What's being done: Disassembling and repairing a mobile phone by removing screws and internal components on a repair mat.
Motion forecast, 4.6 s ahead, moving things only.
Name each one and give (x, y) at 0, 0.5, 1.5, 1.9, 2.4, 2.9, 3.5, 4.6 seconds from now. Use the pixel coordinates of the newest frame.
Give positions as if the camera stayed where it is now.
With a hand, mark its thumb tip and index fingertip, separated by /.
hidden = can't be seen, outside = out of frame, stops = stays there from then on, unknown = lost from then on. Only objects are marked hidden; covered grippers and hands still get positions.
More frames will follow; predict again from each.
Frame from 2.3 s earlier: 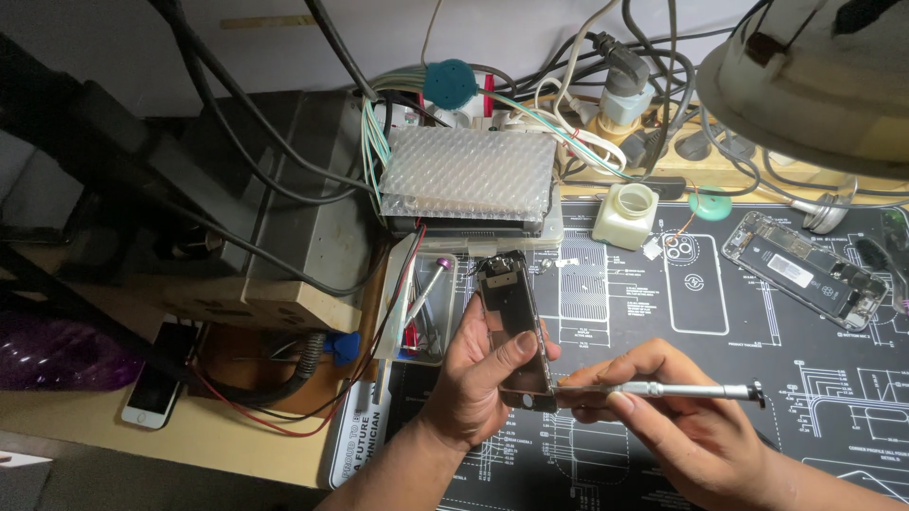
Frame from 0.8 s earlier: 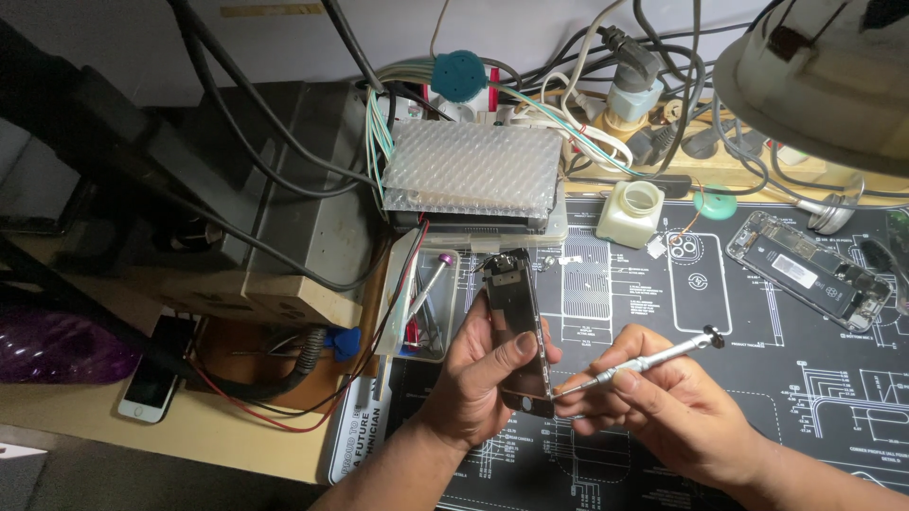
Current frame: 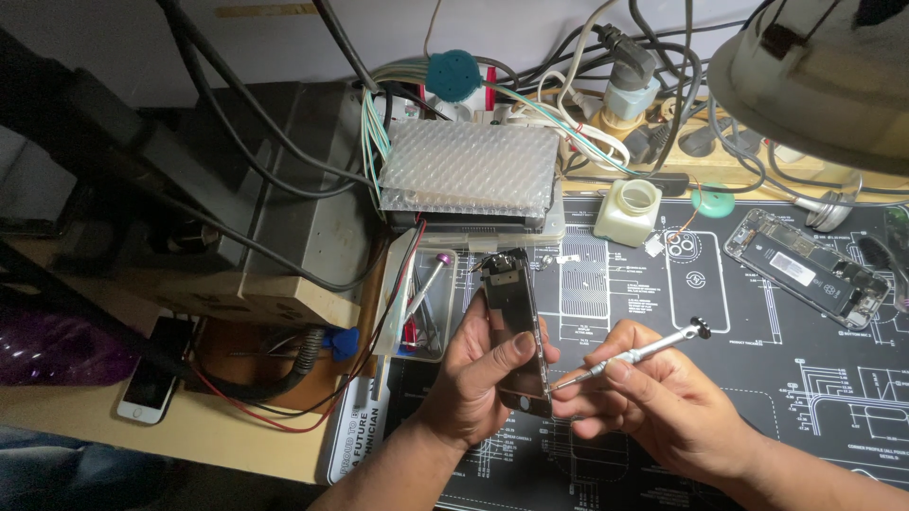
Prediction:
silver precision screwdriver: (635, 356) (655, 379) (653, 376) (639, 361) (649, 351) (641, 350) (672, 331) (683, 271)
left hand: (531, 340)/(523, 304) (531, 331)/(523, 311) (542, 329)/(533, 303) (528, 320)/(510, 296) (549, 329)/(525, 292) (542, 323)/(519, 294) (549, 326)/(525, 289) (550, 327)/(534, 293)
right hand: (613, 368)/(597, 368) (617, 393)/(610, 386) (601, 401)/(659, 354) (662, 379)/(663, 359) (657, 364)/(657, 359) (651, 357)/(660, 366) (678, 348)/(676, 332) (650, 281)/(641, 276)

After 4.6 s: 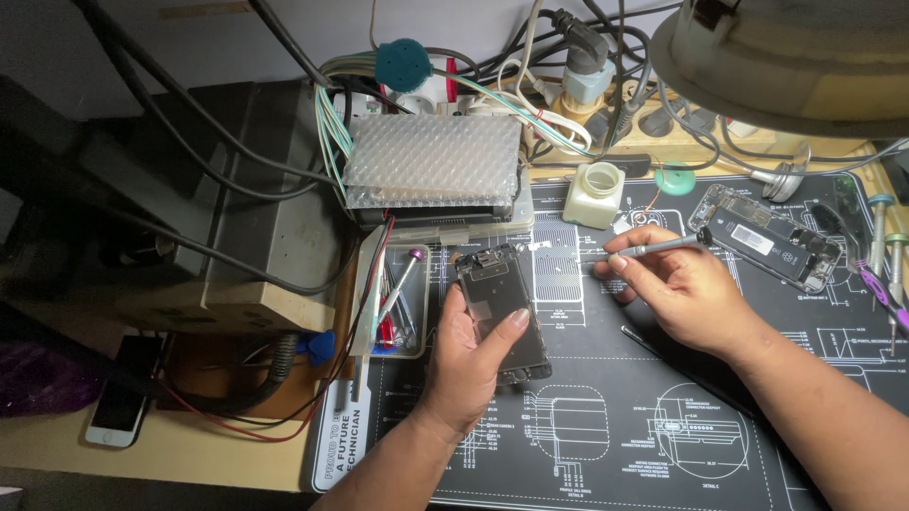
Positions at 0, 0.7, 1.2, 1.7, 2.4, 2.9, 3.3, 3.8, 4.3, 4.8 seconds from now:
silver precision screwdriver: (648, 250) (646, 260) (639, 308) (628, 312) stops
left hand: (521, 315)/(505, 282) (520, 314)/(502, 277) (506, 308)/(497, 282) (513, 306)/(505, 279) (519, 306)/(523, 279) (521, 305)/(523, 268) (519, 309)/(517, 280) (522, 310)/(520, 280) (525, 311)/(515, 284) (525, 311)/(514, 271)
right hand: (617, 262)/(608, 258) (617, 273)/(607, 261) (616, 321)/(598, 307) (604, 327)/(588, 318) (596, 325)/(576, 319) (597, 323)/(574, 317) (597, 322)/(577, 319) stops

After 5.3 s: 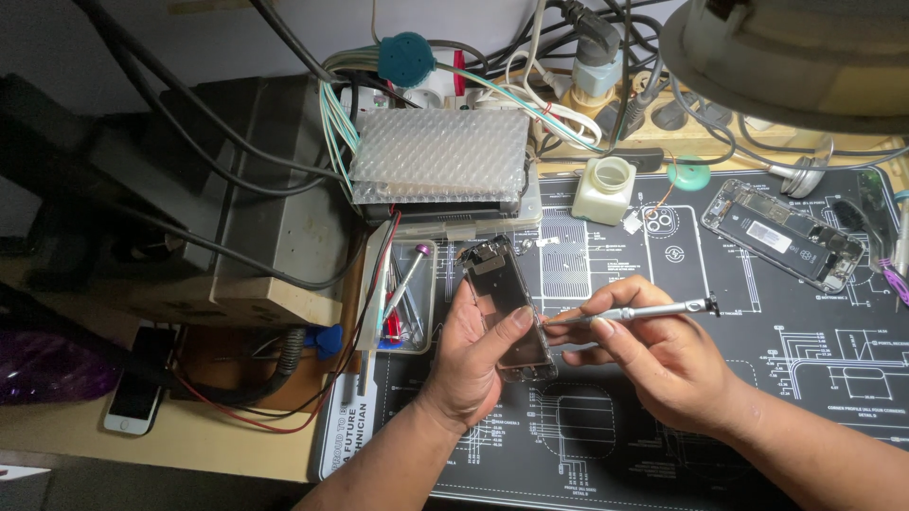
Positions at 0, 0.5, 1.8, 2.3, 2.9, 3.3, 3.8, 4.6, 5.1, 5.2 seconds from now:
silver precision screwdriver: (633, 312) (634, 311) (632, 311) (627, 314) (637, 311) (645, 299) (659, 290) (664, 245) (668, 234) (663, 244)
left hand: (529, 309)/(517, 276) (537, 314)/(522, 277) (539, 319)/(514, 288) (535, 316)/(512, 280) (540, 317)/(516, 282) (539, 317)/(515, 282) (530, 312)/(517, 288) (521, 312)/(496, 262) (523, 313)/(506, 292) (523, 312)/(507, 290)
right hand: (607, 329)/(590, 321) (597, 322)/(592, 324) (636, 322)/(637, 315) (629, 324)/(628, 317) (642, 319)/(635, 310) (656, 305)/(648, 298) (660, 307)/(665, 270) (649, 264)/(636, 261) (643, 249)/(632, 253) (633, 259)/(621, 249)

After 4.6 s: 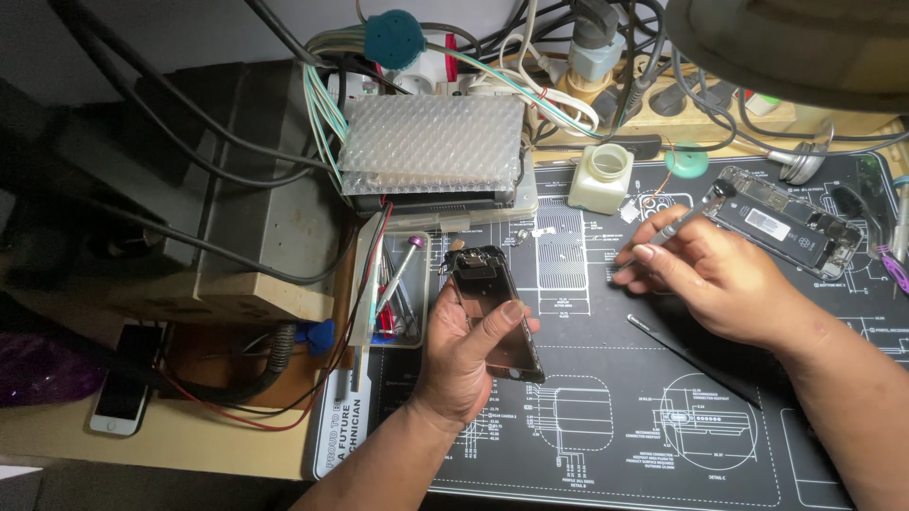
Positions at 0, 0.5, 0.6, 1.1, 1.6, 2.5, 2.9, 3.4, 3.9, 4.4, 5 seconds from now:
silver precision screwdriver: (663, 234) (667, 222) (662, 233) (625, 251) (649, 258) (664, 239) (653, 249) (662, 301) (637, 349) (626, 344) (625, 342)
left hand: (518, 305)/(491, 253) (520, 306)/(502, 284) (520, 305)/(503, 283) (523, 307)/(510, 282) (522, 306)/(509, 286) (521, 307)/(508, 285) (521, 307)/(508, 283) (519, 299)/(510, 278) (515, 305)/(522, 279) (518, 307)/(523, 293) (516, 306)/(522, 289)
right hand: (647, 254)/(635, 251) (641, 239)/(630, 243) (632, 249)/(619, 238) (599, 266)/(591, 252) (627, 275)/(622, 295) (641, 257)/(634, 283) (634, 266)/(633, 297) (627, 314)/(607, 293) (602, 348)/(577, 334) (585, 348)/(572, 324) (585, 350)/(569, 323)

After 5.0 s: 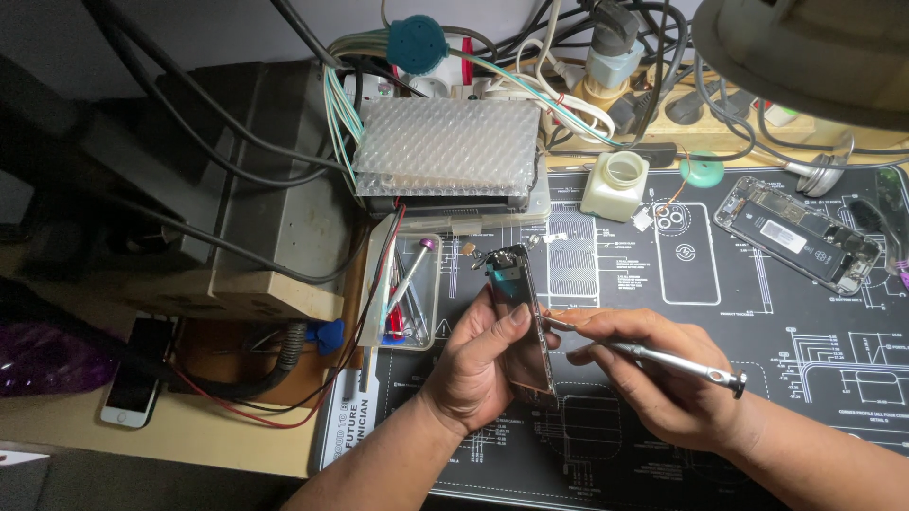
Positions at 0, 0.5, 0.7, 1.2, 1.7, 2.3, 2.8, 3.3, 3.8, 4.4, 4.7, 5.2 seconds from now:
black phone screen assembly: (520, 321) (520, 320) (521, 321) (522, 323) (532, 331) (536, 333) (537, 332) (540, 335) (528, 324) (526, 326) (531, 329) (535, 332)
silver precision screwdriver: (639, 352) (642, 350) (644, 350) (645, 350) (660, 340) (663, 346) (661, 325) (661, 330) (663, 324) (654, 327) (656, 329) (662, 331)
left hand: (529, 312)/(535, 295) (528, 314)/(532, 293) (529, 315)/(529, 295) (530, 316)/(533, 290) (546, 323)/(544, 300) (552, 324)/(550, 299) (553, 323)/(553, 296) (554, 327)/(553, 304) (547, 318)/(538, 291) (546, 320)/(539, 294) (552, 324)/(543, 297) (560, 328)/(548, 302)
right hand: (598, 359)/(583, 331) (604, 355)/(587, 327) (606, 357)/(589, 330) (606, 357)/(589, 330) (616, 350)/(599, 330) (607, 353)/(597, 329) (602, 345)/(675, 263) (601, 331)/(635, 343) (672, 331)/(677, 328) (664, 342)/(659, 326) (673, 351)/(657, 331) (679, 355)/(661, 335)

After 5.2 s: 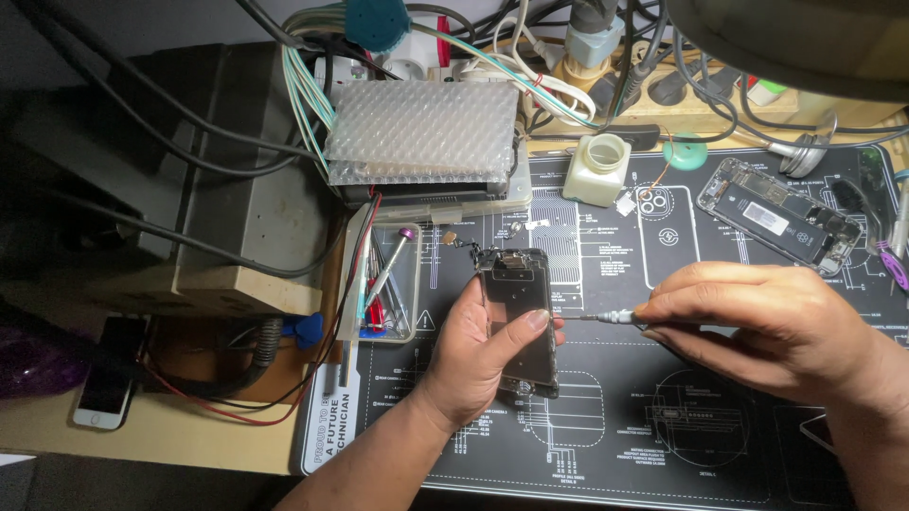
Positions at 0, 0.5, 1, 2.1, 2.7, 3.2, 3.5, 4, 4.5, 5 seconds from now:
silver precision screwdriver: (645, 318) (648, 319) (649, 318) (699, 282) (652, 308) (680, 291) (671, 294) (660, 296) stops
left hand: (543, 317)/(532, 290) (543, 318)/(531, 290) (544, 318)/(531, 291) (527, 308)/(518, 281) stops
right hand: (663, 342)/(645, 322) (664, 334)/(661, 323) (657, 325)/(657, 321) (698, 294)/(705, 291) (618, 300)/(594, 290) (642, 285)/(618, 262) (640, 295)/(619, 280) (625, 300)/(633, 297) stops

